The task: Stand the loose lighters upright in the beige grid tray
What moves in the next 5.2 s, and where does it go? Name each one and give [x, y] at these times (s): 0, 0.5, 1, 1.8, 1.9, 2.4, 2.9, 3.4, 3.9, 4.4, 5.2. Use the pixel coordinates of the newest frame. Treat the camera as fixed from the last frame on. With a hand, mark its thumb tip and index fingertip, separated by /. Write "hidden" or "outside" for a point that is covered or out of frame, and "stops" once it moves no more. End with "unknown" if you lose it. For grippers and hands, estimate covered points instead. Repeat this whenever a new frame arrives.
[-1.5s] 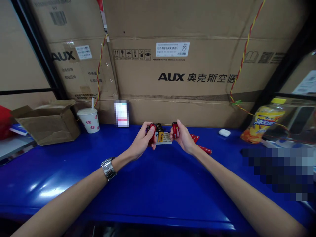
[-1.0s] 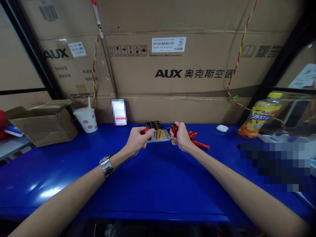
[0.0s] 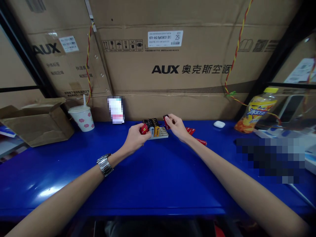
red lighter: [167, 122] [163, 123] [160, 126] hidden hidden hidden hidden hidden hidden hidden hidden
red lighter: [144, 129] [146, 131] [147, 131] [166, 122] [168, 124] [161, 127] stops
red lighter: [188, 130] [188, 130] [188, 130] [188, 130] [188, 130] [188, 130] [188, 130] [182, 127] [158, 136] [153, 134] [151, 133]
red lighter: [192, 132] [192, 132] [192, 132] [192, 132] [192, 132] [192, 132] [192, 132] [192, 132] [187, 135] [184, 137] [177, 124]
left hand: [152, 133]/[147, 133] [152, 134]/[147, 135] [154, 135]/[147, 135] [153, 135]/[153, 128] [152, 134]/[151, 128] [151, 135]/[152, 129] [152, 136]/[153, 132] [153, 137]/[154, 135] [160, 137]/[160, 128] [154, 136]/[157, 123] [150, 122]/[150, 130]
right hand: [165, 117]/[167, 122] [162, 122]/[158, 122] [160, 122]/[163, 128] [171, 118]/[171, 121] [171, 120]/[171, 122] [164, 128]/[160, 123] [183, 131]/[183, 124] [174, 131]/[177, 130] [158, 127]/[157, 130] [190, 138]/[181, 136] [171, 120]/[175, 128]

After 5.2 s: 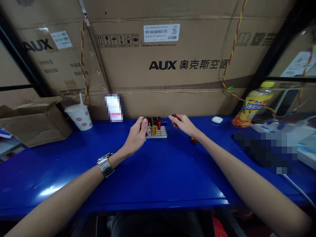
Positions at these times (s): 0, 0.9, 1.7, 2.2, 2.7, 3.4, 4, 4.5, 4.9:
red lighter: [148, 127] [145, 128] [146, 130] [147, 130] [155, 129] [162, 127] stops
red lighter: [175, 120] [176, 119] [163, 126] [159, 125] hidden hidden hidden hidden hidden
red lighter: [194, 140] [194, 140] [194, 140] [194, 140] [194, 140] [194, 140] [194, 140] [183, 135] [176, 132]
left hand: [148, 118]/[149, 127] [153, 128]/[147, 133] [152, 131]/[149, 132] [152, 133]/[148, 134] [155, 136]/[153, 132] [154, 134]/[151, 130] [154, 134]/[152, 131] stops
right hand: [169, 117]/[173, 124] [171, 120]/[179, 124] [159, 123]/[162, 123] [161, 122]/[163, 121] [159, 124]/[162, 127] [164, 122]/[165, 117] [178, 129]/[175, 127] [180, 135]/[182, 134] [173, 134]/[176, 131]

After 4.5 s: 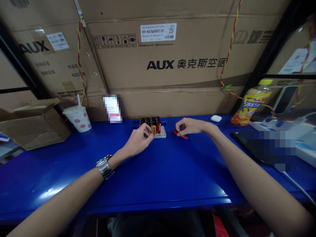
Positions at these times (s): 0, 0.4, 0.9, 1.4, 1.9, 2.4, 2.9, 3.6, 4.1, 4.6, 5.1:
red lighter: [181, 135] [174, 131] [175, 120] [175, 116] [167, 127] [158, 130] [155, 123] stops
left hand: [153, 135]/[151, 133] [153, 135]/[151, 133] [153, 135]/[151, 134] [153, 136]/[151, 133] [153, 136]/[152, 133] [150, 129]/[149, 130] [140, 113]/[142, 114] [127, 142]/[133, 135] [149, 138]/[154, 136] [146, 137]/[142, 139] [144, 143]/[140, 139]
right hand: [179, 135]/[181, 133] [172, 133]/[175, 131] [170, 110]/[176, 122] [164, 120]/[176, 122] [161, 123]/[167, 124] [160, 126]/[163, 120] [156, 119]/[151, 118] [187, 139]/[177, 136] [157, 141]/[151, 138] [159, 139]/[155, 138] [156, 141]/[154, 137]

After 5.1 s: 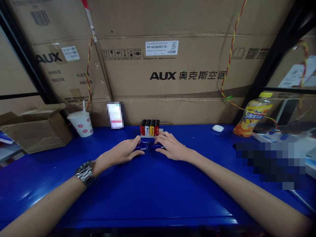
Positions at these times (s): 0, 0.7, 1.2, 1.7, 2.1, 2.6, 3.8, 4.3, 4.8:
blue lighter: [157, 145] [167, 138] [167, 139] [168, 138] [166, 125] [162, 125] hidden hidden hidden
blue lighter: [142, 148] [139, 139] [136, 142] [136, 142] [137, 142] [139, 144] [163, 125] [161, 126] hidden
blue lighter: hidden hidden [165, 143] [165, 143] [165, 143] [165, 143] [165, 143] [165, 143] [160, 134]
blue lighter: [144, 144] [144, 144] [144, 144] [144, 144] [144, 144] [144, 144] [144, 144] [141, 140] [136, 140]
left hand: [144, 152]/[140, 147] [146, 140]/[145, 142] [144, 139]/[136, 148] [145, 143]/[138, 148] [144, 145]/[136, 148] [144, 146]/[138, 150] [139, 145]/[139, 142] [143, 140]/[141, 137] [141, 135]/[144, 134]
right hand: [156, 150]/[155, 146] [162, 131]/[162, 136] [166, 129]/[166, 140] [168, 127]/[166, 139] [164, 124]/[163, 122] [163, 124]/[162, 124] [164, 125]/[164, 122] [165, 130]/[163, 123] [161, 137]/[160, 135]

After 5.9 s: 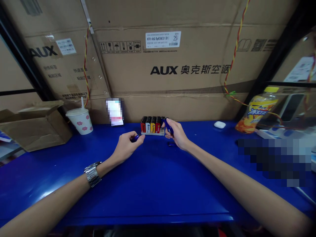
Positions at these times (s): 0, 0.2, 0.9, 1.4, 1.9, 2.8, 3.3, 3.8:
blue lighter: [169, 127] [171, 127] [171, 127] [164, 123] [162, 125] hidden hidden hidden
blue lighter: [135, 138] [136, 140] [137, 138] [137, 137] [140, 138] [166, 127] [165, 126] [163, 126]
left hand: [145, 135]/[136, 144] [145, 138]/[138, 144] [145, 139]/[138, 142] [143, 140]/[139, 140] [145, 141]/[143, 141] [148, 143]/[148, 139] stops
right hand: [167, 118]/[165, 127] [169, 117]/[172, 131] [174, 116]/[169, 127] [166, 122]/[165, 125] [164, 123]/[163, 122] [167, 125]/[166, 122] [173, 127]/[168, 121] [171, 143]/[173, 140]

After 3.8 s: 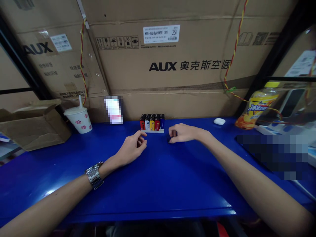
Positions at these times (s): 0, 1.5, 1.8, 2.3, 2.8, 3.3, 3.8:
beige grid tray: [152, 130] [152, 130] [152, 130] [152, 130] [154, 130] [154, 129] [160, 133]
red lighter: [157, 125] [157, 125] [157, 125] [157, 125] [158, 125] [157, 125] [164, 127]
blue lighter: [173, 137] [168, 126] [164, 126] [162, 125] [163, 124] [163, 125] [169, 125]
left hand: [147, 141]/[147, 138] [147, 143]/[149, 142] [147, 143]/[148, 143] [147, 142]/[148, 142] [144, 123]/[143, 117] [154, 115]/[153, 114] [163, 118]/[155, 125]
right hand: [170, 140]/[172, 137] [167, 119]/[166, 128] [164, 121]/[163, 125] [167, 123]/[168, 116] [167, 129]/[163, 118] [167, 125]/[162, 120] [173, 120]/[171, 113]

